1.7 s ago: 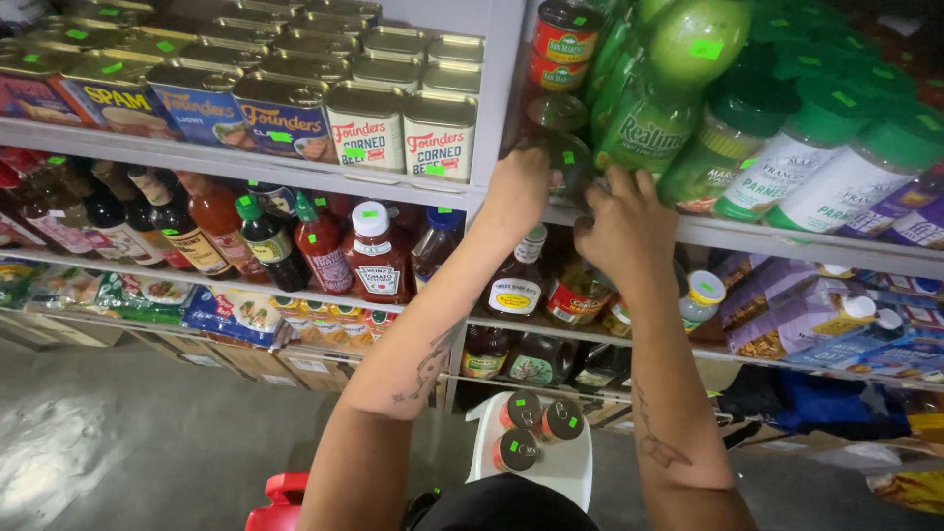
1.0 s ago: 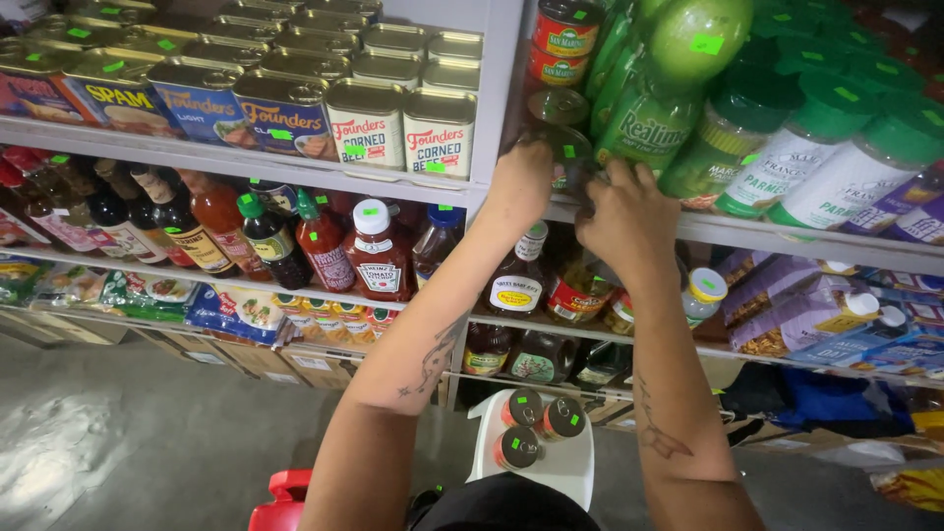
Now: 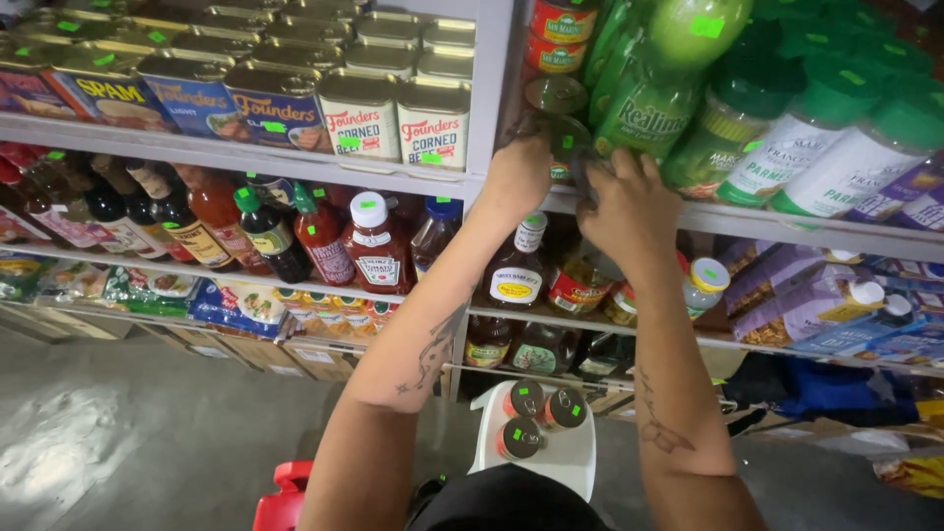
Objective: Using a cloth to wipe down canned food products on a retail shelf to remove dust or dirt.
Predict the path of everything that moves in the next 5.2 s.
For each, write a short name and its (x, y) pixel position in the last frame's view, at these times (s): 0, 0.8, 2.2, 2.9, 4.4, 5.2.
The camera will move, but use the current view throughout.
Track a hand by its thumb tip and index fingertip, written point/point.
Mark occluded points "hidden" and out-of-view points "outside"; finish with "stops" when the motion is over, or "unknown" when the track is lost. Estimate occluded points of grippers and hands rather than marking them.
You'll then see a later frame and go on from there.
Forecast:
gray cloth: (584, 171) (591, 440) (553, 326) (523, 265) (576, 269) (586, 315)
red-labeled pull-tab can: (561, 148) hidden (545, 165) stops
red-labeled pull-tab can: (525, 400) (542, 392) (565, 326) (508, 302) (569, 338) (580, 325)
left hand: (544, 156)/(539, 166) (544, 416)/(539, 416) (532, 311)/(557, 308) (487, 268)/(525, 263) (557, 306)/(561, 288) (568, 296)/(574, 259)
right hand: (588, 207)/(591, 184) (617, 408)/(621, 402) (543, 356)/(548, 330) (517, 302)/(524, 258) (594, 270)/(584, 267) (588, 315)/(613, 289)

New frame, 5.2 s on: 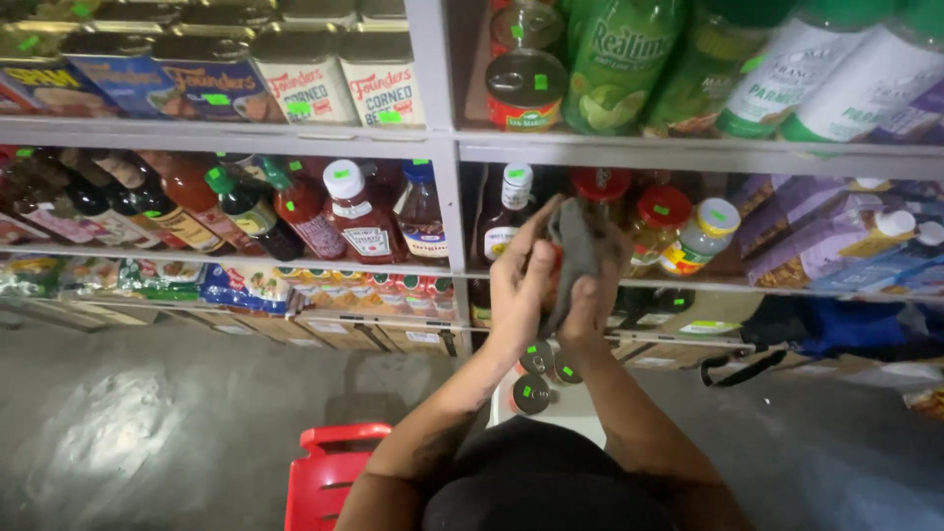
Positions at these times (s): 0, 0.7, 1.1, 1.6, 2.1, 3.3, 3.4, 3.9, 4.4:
gray cloth: (572, 258) (556, 257) (575, 270) (612, 269) (624, 283) (595, 275) (597, 277) (595, 245) (598, 296)
red-labeled pull-tab can: (549, 265) (529, 281) (548, 263) (571, 247) (597, 232) (564, 258) (563, 259) (552, 241) (571, 238)
left hand: (547, 238)/(556, 198) (462, 266)/(449, 175) (533, 292)/(551, 232) (570, 298)/(534, 188) (569, 282)/(549, 206) (567, 307)/(547, 200) (570, 307)/(542, 200) (581, 280)/(515, 191) (570, 284)/(549, 193)
right hand: (576, 259)/(599, 227) (577, 238)/(572, 247) (599, 224)/(552, 205) (616, 221)/(632, 184) (673, 197)/(627, 176) (594, 229)/(604, 214) (594, 226)/(615, 215) (608, 167)/(617, 189) (614, 183)/(586, 174)

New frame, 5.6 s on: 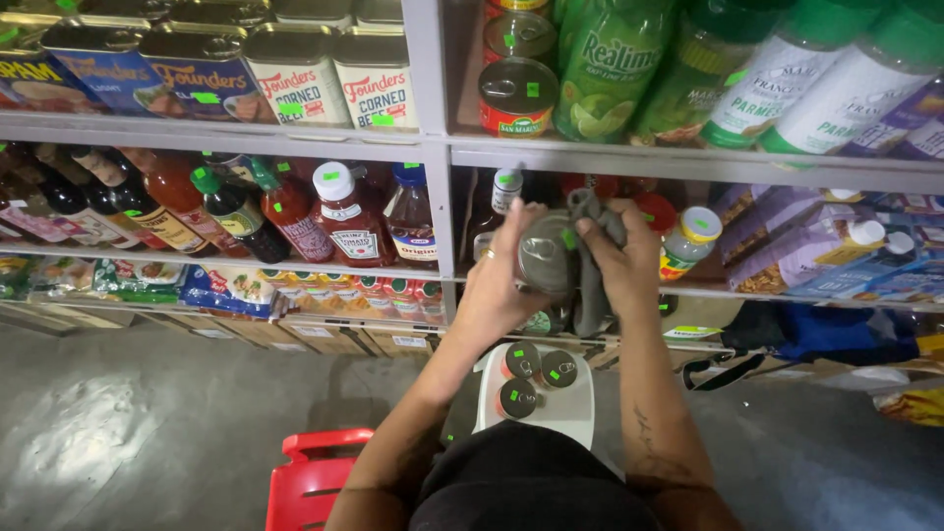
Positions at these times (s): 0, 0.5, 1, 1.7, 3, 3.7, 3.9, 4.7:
gray cloth: (590, 265) (549, 259) (624, 254) (601, 254) (616, 287) (626, 234) (552, 264) (598, 258)
red-labeled pull-tab can: (549, 254) (530, 250) (563, 249) (567, 226) (584, 248) (575, 278) (537, 265) (548, 246)
left hand: (552, 298)/(519, 193) (553, 246)/(548, 220) (580, 301)/(524, 180) (570, 259)/(550, 218) (587, 294)/(558, 232) (594, 301)/(549, 245) (581, 289)/(546, 229) (564, 263)/(526, 202)
right hand: (580, 217)/(592, 215) (584, 254)/(589, 192) (663, 201)/(677, 196) (621, 220)/(636, 206) (657, 244)/(635, 223) (647, 210)/(652, 195) (577, 259)/(558, 233) (642, 219)/(613, 206)

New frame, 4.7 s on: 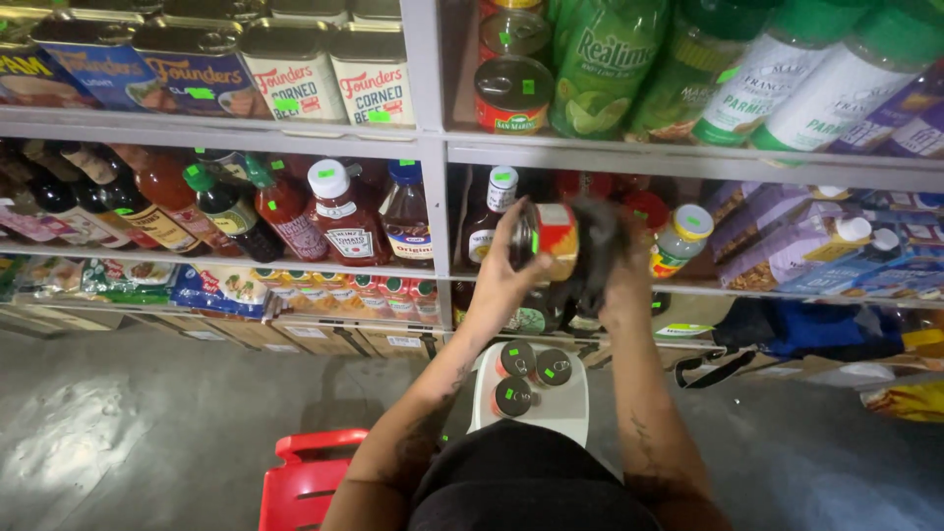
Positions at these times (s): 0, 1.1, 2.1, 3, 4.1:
gray cloth: (594, 254) (601, 218) (546, 208) (567, 119) (542, 132)
red-labeled pull-tab can: (546, 240) (551, 229) (529, 253) (511, 50) outside
left hand: (562, 257)/(524, 198) (582, 272)/(535, 194) (499, 209)/(525, 206) (528, 81)/(508, 30) outside
right hand: (637, 215)/(608, 202) (586, 207)/(619, 198) (545, 210)/(540, 202) (595, 114)/(591, 94) (498, 92)/(508, 86)

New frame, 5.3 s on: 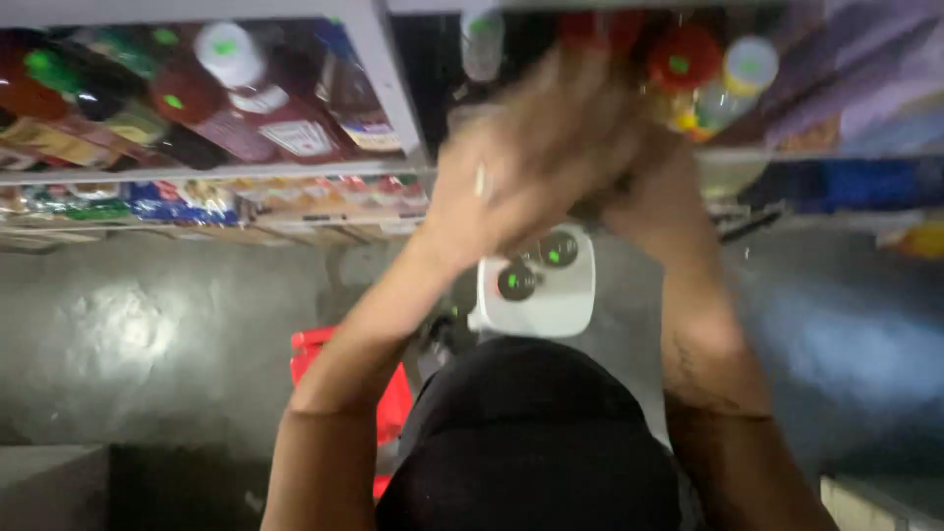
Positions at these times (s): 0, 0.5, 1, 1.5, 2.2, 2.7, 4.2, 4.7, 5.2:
gray cloth: hidden (535, 324) (519, 304) (569, 189) (491, 171) (499, 118) (546, 169) (567, 96) (591, 124)
red-labeled pull-tab can: (515, 282) (508, 303) (505, 289) (494, 204) (489, 186) (493, 166) (481, 142) (506, 178) (525, 138)
left hand: (593, 162)/(630, 134) (503, 302)/(487, 290) (501, 282)/(490, 287) (461, 174)/(496, 168) (477, 116)/(504, 116) (466, 102)/(502, 79) (439, 88)/(477, 67) (474, 101)/(510, 126) (547, 178)/(519, 125)
right hand: (594, 181)/(595, 141) (529, 303)/(534, 291) (517, 288)/(531, 272) (591, 173)/(617, 168) (506, 148)/(495, 98) (527, 123)/(535, 97) (565, 147)/(576, 156) (588, 75)/(597, 97) (596, 76)/(623, 67)

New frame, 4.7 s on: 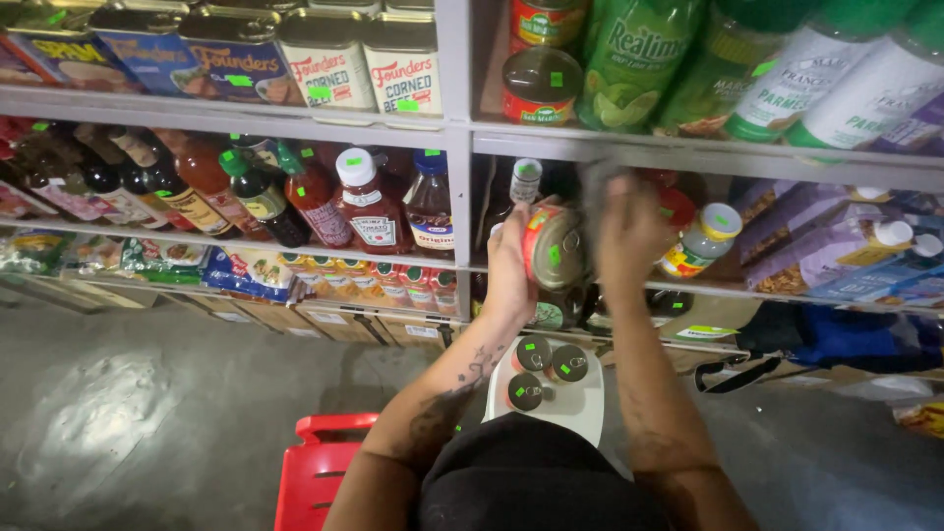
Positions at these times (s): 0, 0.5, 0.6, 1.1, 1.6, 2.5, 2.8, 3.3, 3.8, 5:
gray cloth: (596, 199) (614, 222) (632, 217) (605, 235) (646, 199) (617, 201) (604, 208) (636, 220) (616, 193) (584, 207)
red-labeled pull-tab can: (553, 245) (564, 223) (568, 231) (559, 212) (573, 226) (568, 211) (559, 214) (584, 211) (567, 208) (564, 185)
left hand: (531, 192)/(556, 212) (577, 258)/(558, 216) (563, 265)/(563, 210) (559, 225)/(533, 196) (559, 201)/(552, 198) (553, 194)/(543, 193) (544, 192)/(544, 191) (569, 216)/(564, 198) (554, 184)/(529, 182) (531, 190)/(580, 204)
right hand: (613, 186)/(619, 203) (619, 187)/(639, 184) (631, 190)/(656, 184) (629, 200)/(582, 193) (653, 178)/(684, 181) (561, 230)/(610, 194) (598, 224)/(601, 180) (630, 232)/(652, 204) (545, 243)/(609, 187) (557, 243)/(559, 227)

